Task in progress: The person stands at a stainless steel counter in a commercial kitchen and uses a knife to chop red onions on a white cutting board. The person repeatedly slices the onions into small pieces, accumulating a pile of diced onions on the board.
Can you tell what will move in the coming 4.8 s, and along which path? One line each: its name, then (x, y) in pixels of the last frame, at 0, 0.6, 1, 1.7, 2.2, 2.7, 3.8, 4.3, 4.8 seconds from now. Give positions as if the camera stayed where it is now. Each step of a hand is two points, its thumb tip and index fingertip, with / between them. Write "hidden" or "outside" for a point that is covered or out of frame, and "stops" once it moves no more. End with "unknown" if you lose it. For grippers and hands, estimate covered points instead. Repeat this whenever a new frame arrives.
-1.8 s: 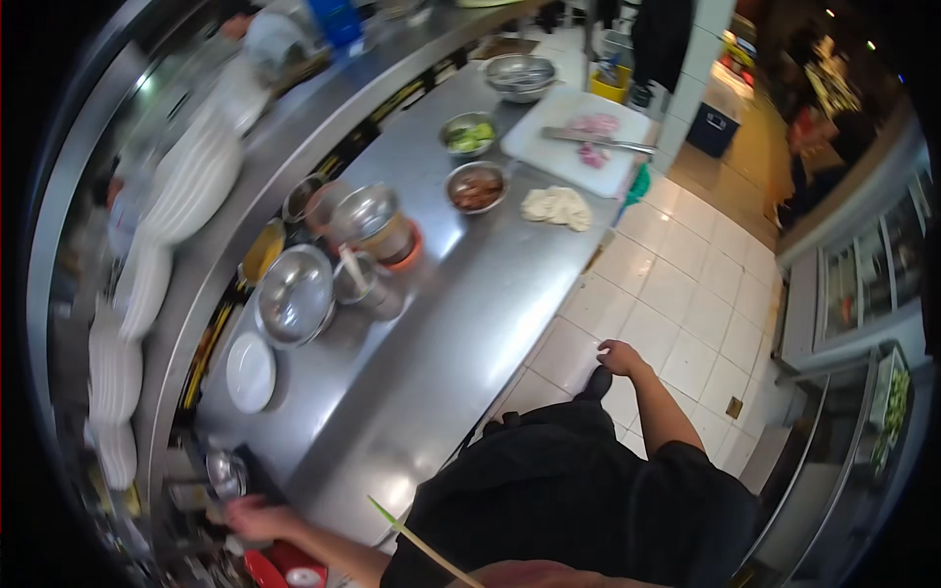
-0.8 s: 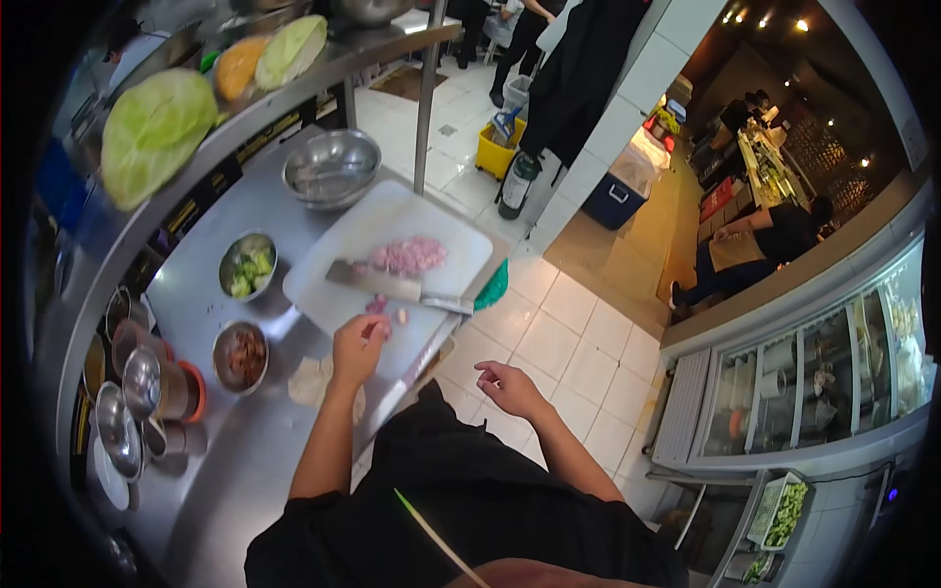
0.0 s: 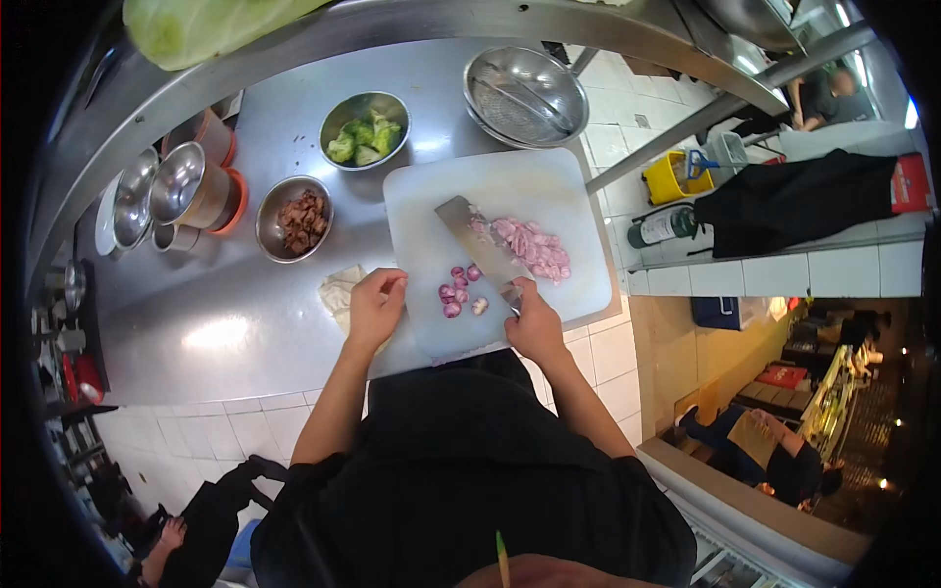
steel kitchen knife: (484, 250) (511, 263) (512, 263) (504, 259) (502, 259) (504, 259) (514, 247) stops
steel bowl of brown meat: (294, 219) (289, 213) (256, 139) stops
steel broccoli bowl: (365, 131) (365, 131) (365, 131) (397, 118) (425, 90) stops
off-white cleaning cloth: (340, 294) (340, 294) (340, 294) (340, 294) (351, 296) (308, 158) (292, 101) (322, 119) (363, 143)
left hand: (402, 283)/(403, 278) (313, 240)/(304, 236) (278, 151)/(277, 153) (369, 119)/(371, 127) (378, 307)/(360, 282) (316, 165)/(305, 155) (294, 76)/(291, 92) (353, 46)/(357, 42) (338, 155)/(361, 150)
right hand: (513, 318)/(520, 282) (526, 316)/(525, 288) (528, 315)/(527, 290) (524, 313)/(522, 289) (527, 314)/(524, 288) (526, 316)/(526, 290) (505, 322)/(510, 294) stops

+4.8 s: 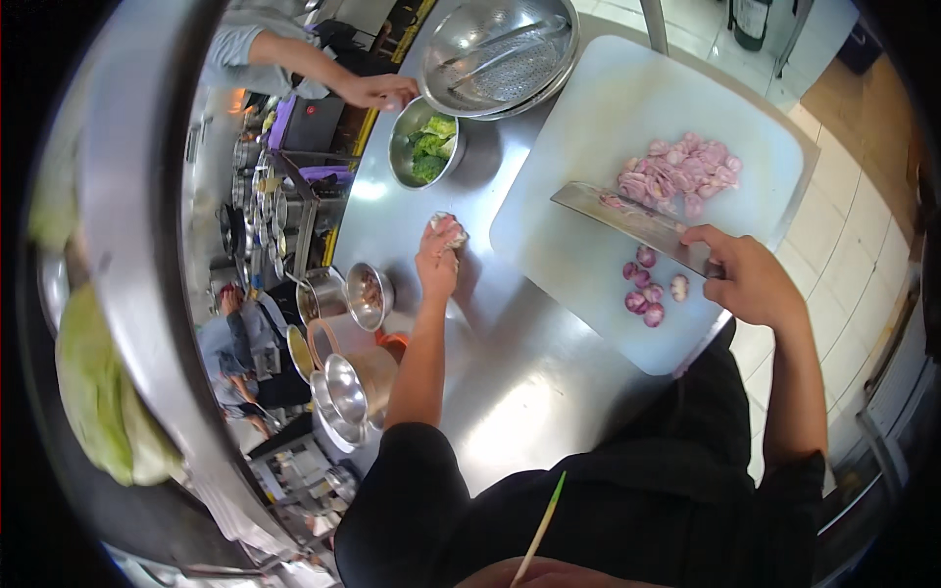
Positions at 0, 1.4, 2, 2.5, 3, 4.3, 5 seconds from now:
steel kitchen knife: (635, 225) (648, 228) (662, 217) (663, 209) (670, 212) (666, 238) (672, 239)
off-white cleaning cloth: (448, 231) (423, 223) (479, 232) (521, 327) (564, 430) stops
left hand: (446, 253)/(459, 232) (416, 213)/(408, 213) (473, 235)/(479, 212) (604, 444)/(604, 435) (587, 315)/(576, 304) (656, 257)/(660, 256) (659, 258)/(663, 256)
right hand: (716, 288)/(695, 246) (726, 290)/(700, 251) (736, 269)/(707, 237) (716, 229)/(683, 209) (725, 232)/(711, 217) (754, 258)/(736, 241) (762, 249)/(746, 235)

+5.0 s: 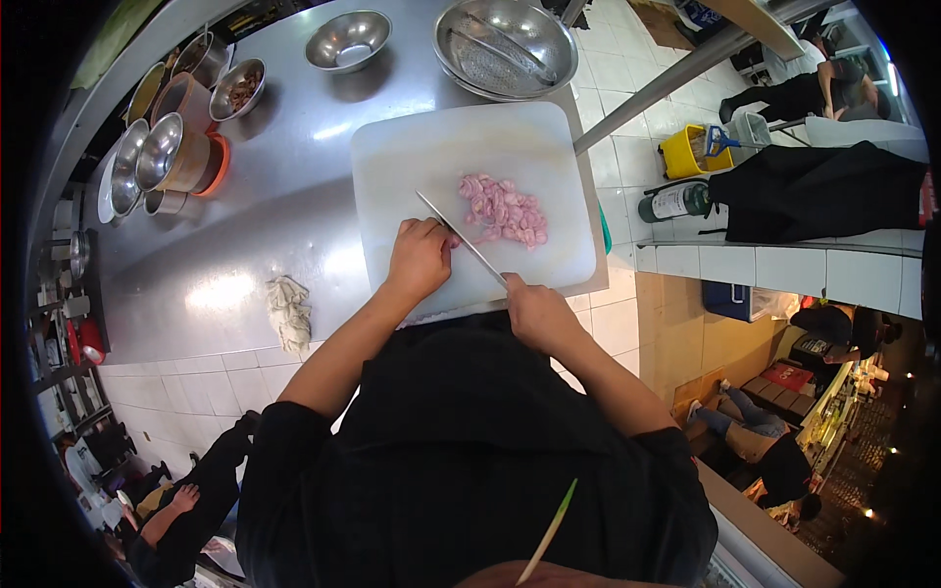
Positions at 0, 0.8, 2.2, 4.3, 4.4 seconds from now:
steel kitchen knife: (465, 241) (473, 251) (488, 254) (489, 243) (492, 244)
right hand: (517, 298)/(513, 282) (524, 307)/(518, 289) (528, 304)/(530, 297) stops

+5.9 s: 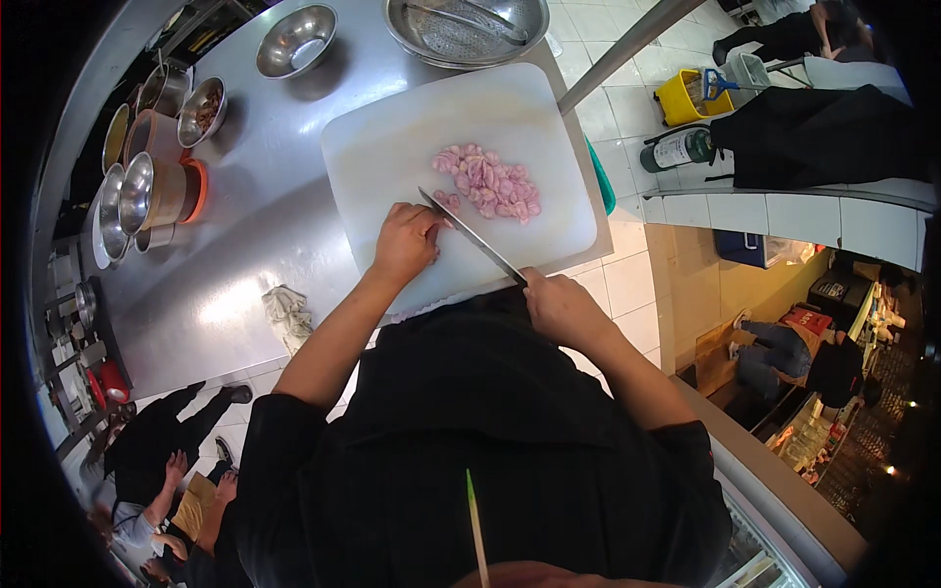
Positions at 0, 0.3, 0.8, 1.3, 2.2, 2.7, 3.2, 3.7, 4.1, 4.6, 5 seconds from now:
steel kitchen knife: (475, 238) (473, 238) (469, 209) (469, 222) (471, 218) (469, 218) (469, 225) (474, 231) stops
left hand: (436, 227)/(439, 223) (437, 228)/(438, 226) (409, 215)/(413, 208) (406, 224)/(403, 211) (444, 224)/(443, 214) (450, 239)/(453, 228) (445, 227)/(448, 221) stops
right hand: (529, 292)/(528, 275) (526, 291)/(526, 276) (519, 271)/(521, 257) (518, 272)/(520, 261) (515, 275)/(516, 259) (517, 272)/(518, 259) (523, 279)/(523, 267) (529, 288)/(526, 275) stops

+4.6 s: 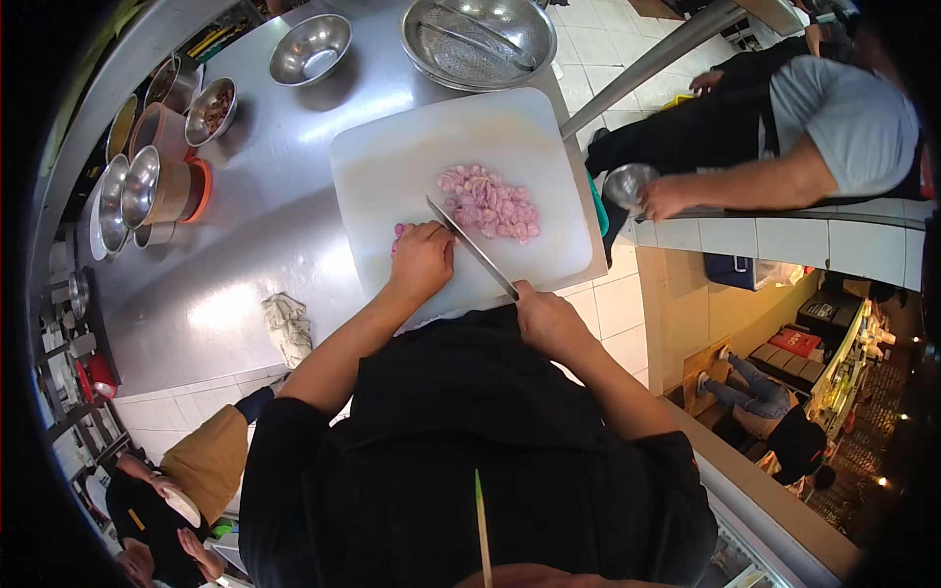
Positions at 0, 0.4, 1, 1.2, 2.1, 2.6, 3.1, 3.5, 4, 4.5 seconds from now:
left hand: (447, 243)/(450, 242) (449, 246)/(449, 244) (449, 246)/(450, 241) (447, 244)/(450, 241) (442, 246)/(448, 241) (442, 247)/(445, 244) (446, 246)/(445, 242) (441, 245)/(442, 239) (416, 224)/(417, 217) (446, 234)/(441, 229)

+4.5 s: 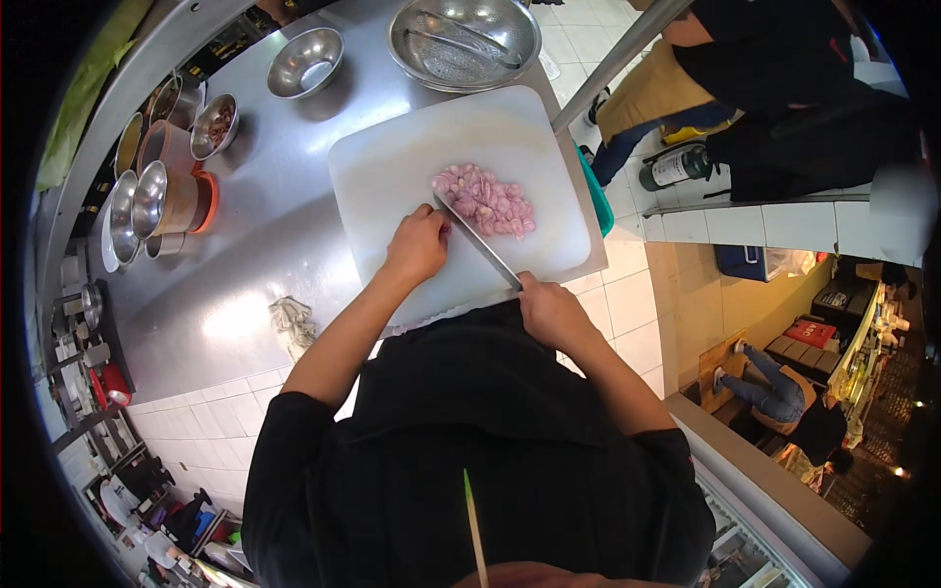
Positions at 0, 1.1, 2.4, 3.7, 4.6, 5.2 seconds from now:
left hand: (446, 234)/(441, 229) (442, 245)/(446, 243) (451, 243)/(454, 234) (443, 241)/(450, 236) (389, 252)/(397, 241) (433, 239)/(429, 225)

